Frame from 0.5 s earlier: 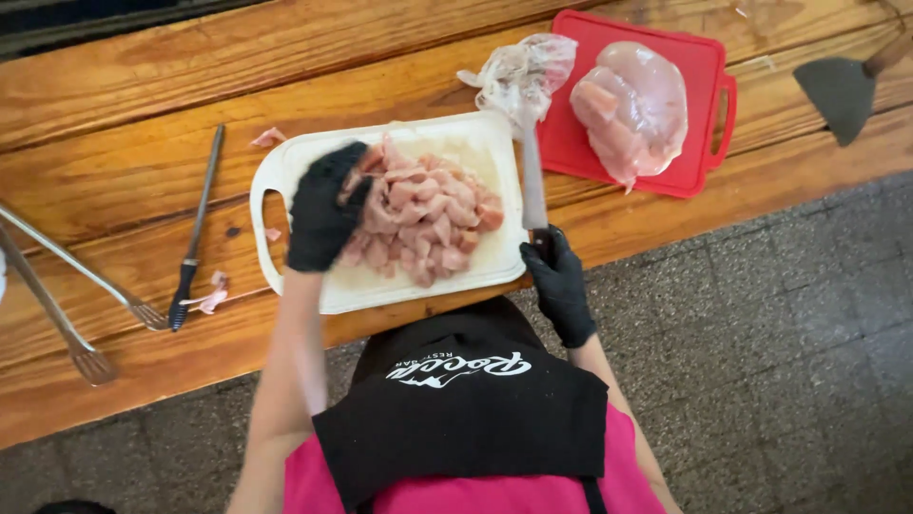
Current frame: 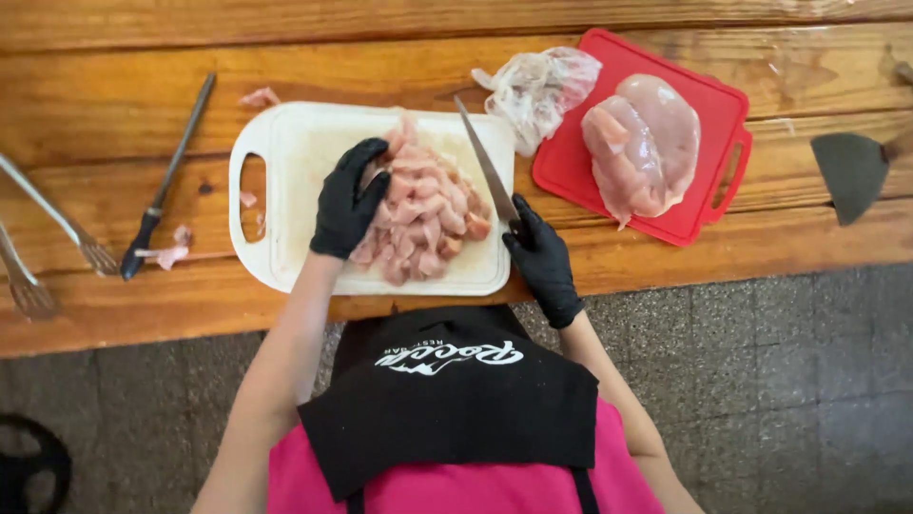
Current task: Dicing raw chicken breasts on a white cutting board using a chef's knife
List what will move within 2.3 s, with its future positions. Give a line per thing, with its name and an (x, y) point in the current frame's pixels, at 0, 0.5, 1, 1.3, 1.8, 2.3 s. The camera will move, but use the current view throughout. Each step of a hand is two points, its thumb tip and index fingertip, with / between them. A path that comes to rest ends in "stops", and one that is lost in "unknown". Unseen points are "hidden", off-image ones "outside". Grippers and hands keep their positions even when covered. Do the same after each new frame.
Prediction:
chef's knife: (491, 177) (504, 169) (502, 171) (507, 172) (542, 202) (741, 193)
pile of diced raw chicken: (417, 208) (444, 208) (440, 194) (437, 196) (457, 200) (449, 195)
left hand: (385, 174)/(381, 146) (420, 185)/(419, 149) (470, 255)/(497, 222) (486, 258)/(489, 206) (454, 225)/(458, 185) (645, 127)/(587, 116)
right hand: (506, 237)/(519, 201) (508, 232)/(525, 204) (510, 235)/(526, 204) (516, 237)/(527, 208) (560, 252)/(570, 227) (691, 258)/(699, 239)

